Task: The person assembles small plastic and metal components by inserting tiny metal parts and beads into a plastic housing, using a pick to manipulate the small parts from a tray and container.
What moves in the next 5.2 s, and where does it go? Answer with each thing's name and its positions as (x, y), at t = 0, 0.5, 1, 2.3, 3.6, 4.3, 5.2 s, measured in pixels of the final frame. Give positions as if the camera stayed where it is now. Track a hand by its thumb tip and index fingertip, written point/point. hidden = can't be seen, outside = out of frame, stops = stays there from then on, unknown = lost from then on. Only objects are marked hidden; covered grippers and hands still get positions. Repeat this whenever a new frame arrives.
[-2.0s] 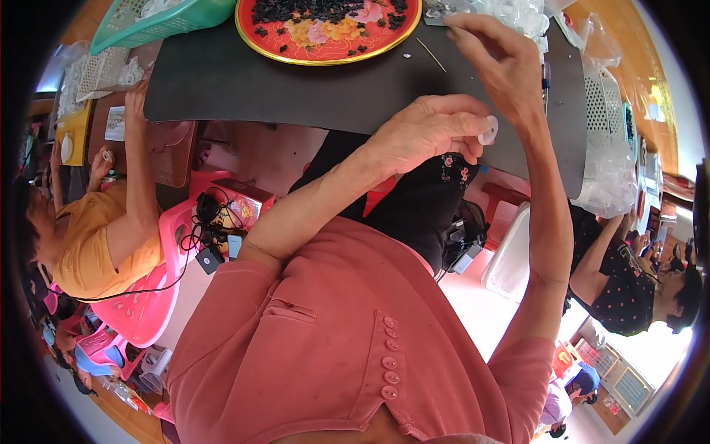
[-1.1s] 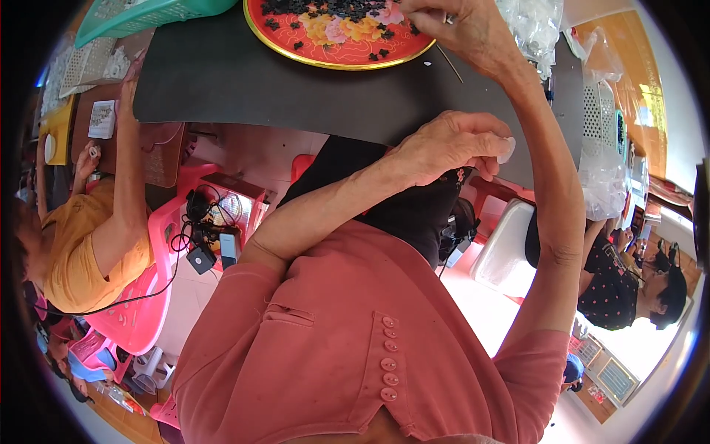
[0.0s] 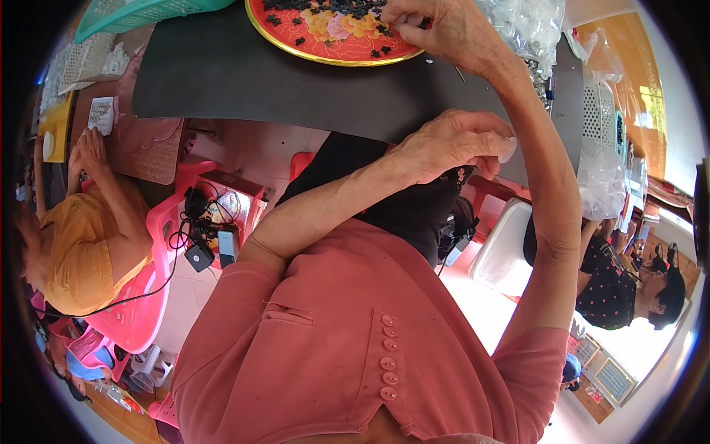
round white plastic housing: (508, 149) (507, 149) (506, 151) (495, 125) (493, 130) (497, 135) (491, 129)
tiny black plastic insert: hidden hidden hidden (515, 115) (504, 126) hidden (495, 122)
left hand: (505, 145)/(511, 147) (507, 146)/(511, 153) (506, 147)/(507, 155) (485, 106)/(498, 118) (489, 107)/(494, 129) (491, 102)/(493, 127) (483, 107)/(492, 130)
right hand: (407, 29)/(396, 23) (395, 29)/(385, 26) (395, 30)/(384, 31) (522, 118)/(525, 112) (512, 132)/(515, 130) (521, 139)/(520, 137) (509, 130)/(508, 124)

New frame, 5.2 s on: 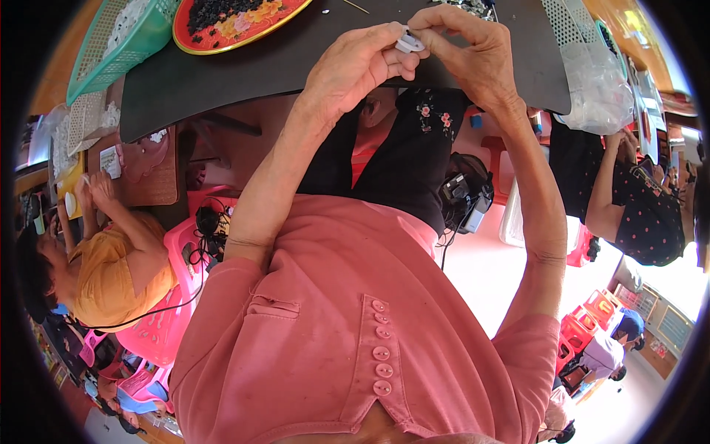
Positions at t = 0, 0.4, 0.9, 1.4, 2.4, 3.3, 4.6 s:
round white plastic housing: (409, 42) (399, 38) (405, 54) (412, 50) (418, 59) (414, 49) (418, 53)
tiny black plastic insert: (409, 33) (403, 32) (409, 38) (414, 44) (420, 53) (416, 44) (419, 49)
left hand: (392, 26)/(417, 45) (380, 22)/(408, 38) (401, 35)/(422, 46) (396, 30)/(419, 48) (409, 40)/(422, 61) (399, 31)/(417, 52) (402, 35)/(422, 38)
right hand: (424, 33)/(420, 27) (421, 39)/(420, 20) (418, 54)/(411, 35) (431, 53)/(422, 23) (430, 62)/(395, 38) (431, 57)/(422, 28) (441, 55)/(422, 34)

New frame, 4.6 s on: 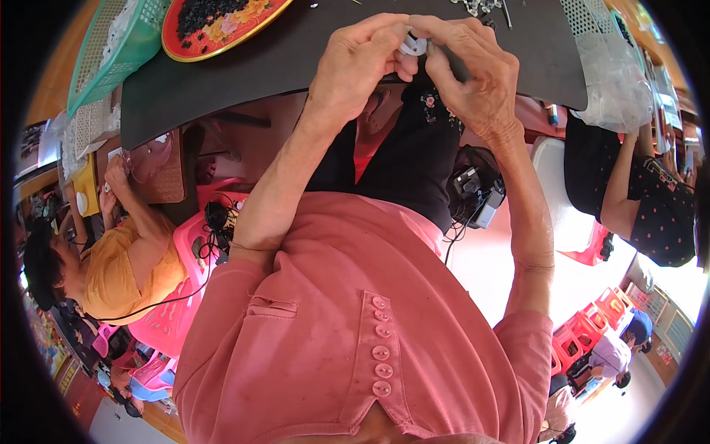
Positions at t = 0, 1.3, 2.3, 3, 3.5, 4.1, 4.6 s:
round white plastic housing: (414, 43) (401, 43) (394, 33) (378, 24) hidden hidden hidden
tiny black plastic insert: (415, 39) (403, 36) (399, 32) hidden hidden hidden hidden
left hand: (395, 25)/(418, 27) (347, 5)/(412, 20) (387, 27)/(405, 17) (370, 8)/(389, 8) outside (383, 40)/(388, 25) (398, 46)/(402, 29)
right hand: (439, 45)/(416, 22) (447, 30)/(440, 4) (446, 37)/(437, 15) (451, 44)/(442, 29) (444, 48)/(434, 31) (463, 14)/outside outside

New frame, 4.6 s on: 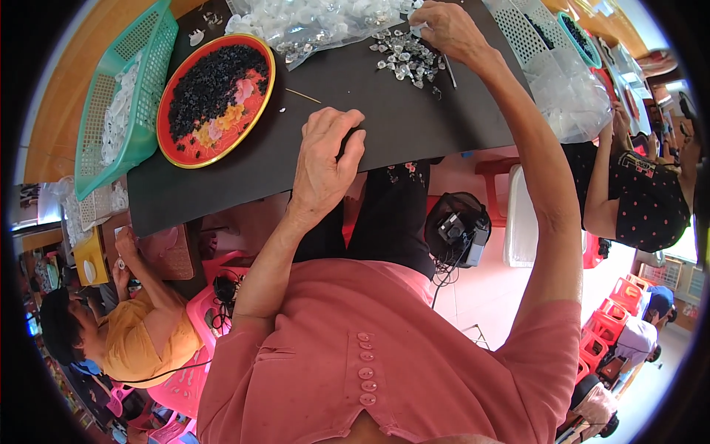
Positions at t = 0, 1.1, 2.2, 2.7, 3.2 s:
round white plastic housing: (418, 27) (361, 100) (365, 113) (368, 126) (368, 113)
left hand: (359, 136)/(359, 119) (355, 103)/(363, 88) (345, 109)/(364, 103) (355, 116)/(366, 104) (347, 115)/(356, 105)
right hand: (423, 27)/(413, 19) (372, 111)/(365, 88) (379, 109)/(369, 100) stops

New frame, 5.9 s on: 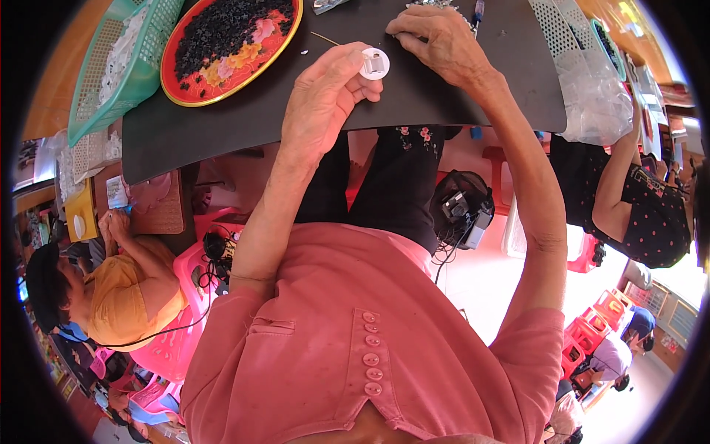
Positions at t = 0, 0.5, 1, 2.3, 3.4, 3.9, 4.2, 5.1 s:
small silver metal contact: hidden (399, 37) (372, 62) hidden hidden (367, 62) (365, 62) hidden
left hand: (351, 56)/(372, 51) (350, 54)/(367, 47) (351, 52)/(367, 45) (338, 48)/(368, 50) stops
right hand: (403, 35)/(397, 28) (406, 37)/(403, 29) (379, 60)/(377, 55) (381, 72)/(365, 55) (386, 70)/(368, 56) (394, 75)/(383, 60) (390, 81)/(377, 67) (377, 75)/(365, 60)

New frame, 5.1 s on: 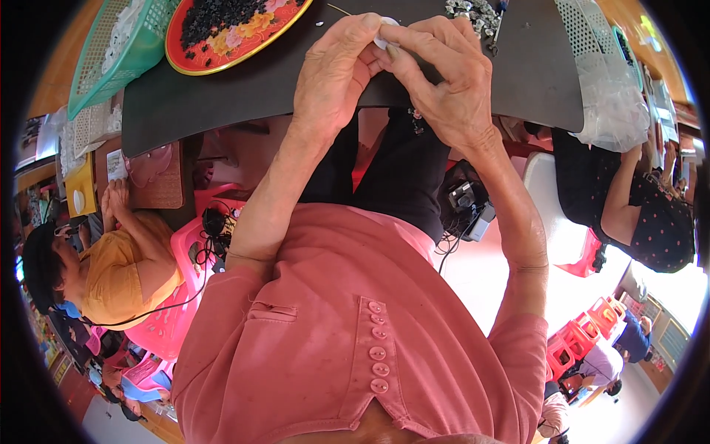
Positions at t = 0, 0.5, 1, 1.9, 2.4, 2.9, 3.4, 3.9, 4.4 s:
round white plastic housing: (385, 33) (383, 33) (389, 36) (389, 40) (391, 44) (391, 43) (394, 43) (404, 44) (400, 52)
left hand: (361, 16)/(384, 23) (360, 16)/(384, 28) (363, 21)/(391, 28) (367, 23)/(396, 30) (370, 23)/(396, 32) (369, 23)/(399, 32) (375, 23)/(403, 32) (391, 26)/(414, 36) (385, 38)/(406, 52)
right hand: (399, 52)/(387, 34) (408, 46)/(394, 28) (422, 53)/(422, 40) (405, 59)/(403, 45) (403, 51)/(396, 36) (409, 50)/(398, 42) (412, 50)/(404, 36) (416, 54)/(411, 41) (390, 5)/outside

